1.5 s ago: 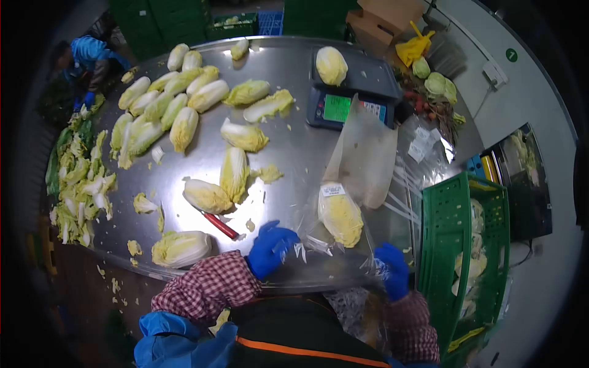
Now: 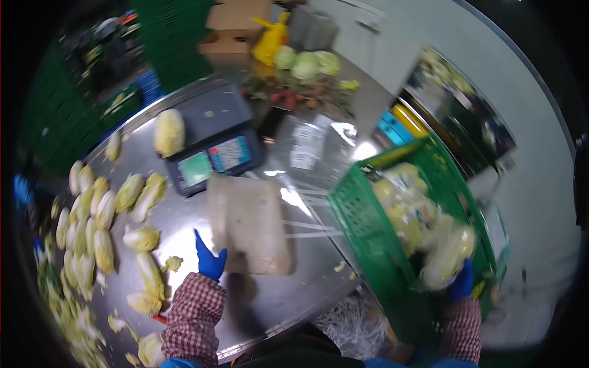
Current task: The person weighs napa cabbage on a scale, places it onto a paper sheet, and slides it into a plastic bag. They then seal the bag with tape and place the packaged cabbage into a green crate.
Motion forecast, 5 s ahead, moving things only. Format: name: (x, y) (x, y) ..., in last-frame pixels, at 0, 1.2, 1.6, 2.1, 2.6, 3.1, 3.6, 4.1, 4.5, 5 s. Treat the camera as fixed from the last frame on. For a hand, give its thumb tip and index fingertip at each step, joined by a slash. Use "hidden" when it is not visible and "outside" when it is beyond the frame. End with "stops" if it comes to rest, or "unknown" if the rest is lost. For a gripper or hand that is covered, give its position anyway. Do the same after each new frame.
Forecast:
pale yellow napa cabbage: (169, 132) (203, 196) (239, 268) (239, 270) (270, 269) (274, 282) (279, 294) (283, 306) (277, 328) (270, 332)
pale yellow napa cabbage: (104, 250) (101, 244) (114, 190) (170, 138) stops
translucent beige sheet: (248, 225) (248, 225) (248, 225) (248, 225) (276, 269) (342, 296) (353, 258) (288, 307) (280, 324) (273, 328)
clear plastic bag with label: hidden hidden hidden hidden (280, 181) (288, 205) (287, 206) (234, 242) (234, 249) (237, 263)
left hand: (222, 252)/(202, 234) (108, 254)/(90, 250) (104, 201)/(105, 191) (164, 202)/(160, 193) (246, 272)/(238, 258) (278, 249)/(278, 248) (284, 244)/(287, 240) (256, 278)/(257, 273) (248, 287)/(245, 281) (241, 297)/(243, 291)
right hand: (467, 259)/(453, 252) (199, 211)/(209, 195) (235, 288)/(250, 264) (262, 263)/(275, 247) (271, 258)/(270, 243) (352, 309)/(353, 285) (353, 255)/(355, 230) (305, 324)/(296, 285) (296, 345)/(292, 307) (284, 343)/(280, 304)

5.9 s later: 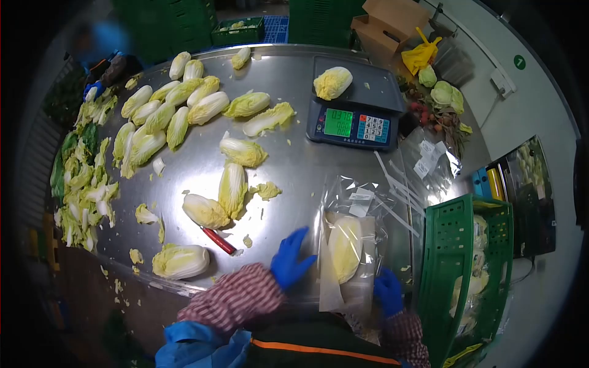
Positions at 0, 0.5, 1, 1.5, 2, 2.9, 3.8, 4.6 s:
pale yellow napa cabbage: (345, 248) (359, 236) (367, 220) (340, 233) (335, 233) (333, 241) (340, 257) (449, 320)
translucent beige sheet: (347, 265) (362, 269) (480, 199) (413, 162) stops
clear plastic bag with label: (352, 235) (350, 251) (371, 216) (332, 244) (326, 248) (337, 244) (372, 262) (453, 318)
left hand: (311, 253)/(309, 245) (317, 250)/(320, 264) (364, 211)/(368, 195) (295, 278)/(283, 259) (291, 289)/(292, 293) (289, 217)/(293, 222) (323, 240)/(326, 243) (376, 160)/(379, 158)
right hand: (376, 280)/(374, 274) (403, 295)/(408, 282) (555, 254)/(558, 238) (347, 232)/(355, 213) (292, 301)/(291, 296) (401, 252)/(397, 247) (368, 282)/(377, 251) (461, 325)/(453, 316)

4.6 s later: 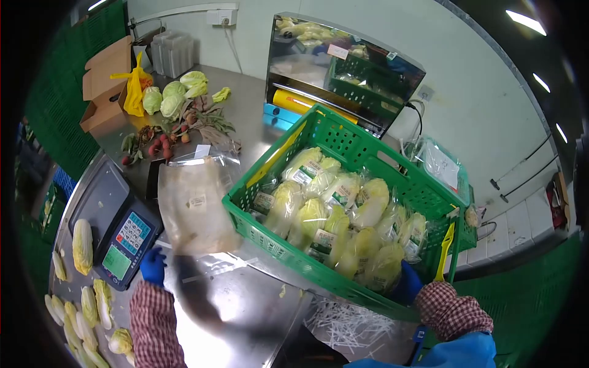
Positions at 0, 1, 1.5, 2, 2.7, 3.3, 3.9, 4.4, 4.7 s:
pale yellow napa cabbage: (83, 246) (83, 246) (83, 246) (83, 246) (184, 338) (207, 338) stops
large white napa cabbage: (86, 330) (86, 330) (86, 330) (85, 332) outside hidden hidden hidden hidden
translucent beige sheet: (196, 206) (196, 284) (202, 324) (184, 331) stops

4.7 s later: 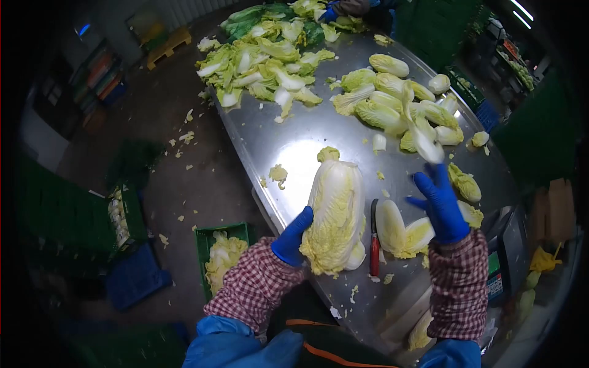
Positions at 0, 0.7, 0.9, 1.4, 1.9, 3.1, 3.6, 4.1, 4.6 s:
large white napa cabbage: (334, 216) (421, 250) (448, 246) (470, 261) (480, 274) (427, 275) (423, 262) (423, 284) (418, 317)
loose cabbage leaf: (422, 136) (386, 138) stops
loose cabbage leaf: hidden (355, 229) (317, 112) (318, 92) stops
left hand: (310, 209)/(335, 196) (388, 240)/(391, 205) (385, 191)/(365, 154) (446, 296)/(456, 245) (443, 302)/(467, 277) (429, 298)/(439, 234) (421, 287)/(430, 231) (413, 308)/(417, 271) (412, 333)/(418, 302)
right hand: (419, 178)/(426, 158) (442, 266)/(427, 209) (483, 249)/(452, 206) (504, 264)/(493, 232) (500, 278)/(491, 246) (439, 299)/(448, 249) (433, 278)/(442, 238) (419, 304)/(444, 262) (415, 332)/(443, 305)

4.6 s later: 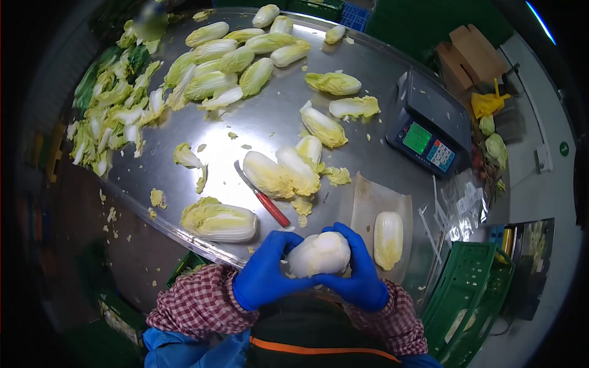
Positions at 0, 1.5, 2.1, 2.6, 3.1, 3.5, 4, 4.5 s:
large white napa cabbage: (319, 256) (413, 250) (361, 258) (332, 254) (341, 240) (337, 213) (337, 219) (349, 224)
loose cabbage leaf: hidden hidden hidden (333, 273) (173, 161) (168, 170) stops
left hand: (316, 280)/(299, 242) (397, 284)/(404, 230) (337, 292)/(344, 232) (306, 270)/(319, 235) (278, 233)/(264, 183) (316, 260)/(280, 204) (316, 265)/(302, 218) (280, 225)/(269, 194)
right hand: (315, 279)/(335, 230) (410, 277)/(430, 219) (349, 297)/(382, 223) (325, 291)/(346, 223) (403, 238)/(340, 161) (388, 195)/(357, 173) (355, 233)/(364, 178) (367, 204)/(358, 187)

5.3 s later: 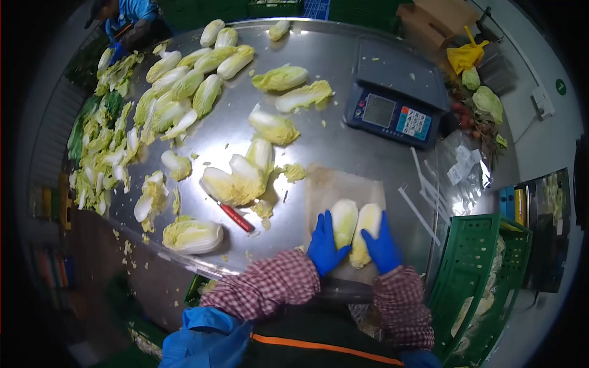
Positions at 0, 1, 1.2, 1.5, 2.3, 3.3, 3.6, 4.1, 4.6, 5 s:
pale yellow napa cabbage: (366, 235) (373, 231) (372, 232) (369, 230) (380, 247) (397, 297) (385, 239) (374, 247) (390, 238) (374, 229)
large white napa cabbage: (342, 225) (352, 236) (352, 236) (352, 236) (352, 236) (352, 236) (352, 236) (344, 253) (362, 225) (357, 218)
translucent beige sheet: (344, 207) (344, 207) (344, 207) (344, 207) (367, 229) (377, 292) (373, 236) (359, 243) (372, 250) (394, 233)
clear plastic bag with label: hidden hidden hidden hidden (457, 181) (380, 198) (377, 200) (376, 217) (364, 239) (361, 222)
left hand: (349, 244)/(328, 211) (350, 288)/(362, 277) (338, 304)/(349, 296) (353, 282)/(361, 277) (364, 255)/(362, 222) (359, 229)/(360, 224) (365, 215)/(346, 198) (332, 228)/(329, 225) (325, 265)/(327, 269) (327, 259)/(319, 205)
right hand: (362, 232)/(383, 214) (370, 217)/(380, 202) (370, 215)/(378, 202) (369, 215)/(379, 203) (384, 223)/(383, 217) (391, 275)/(390, 268) (411, 231)/(421, 224) (392, 252)/(390, 248) (414, 276)/(413, 270) (439, 254)/(440, 244)

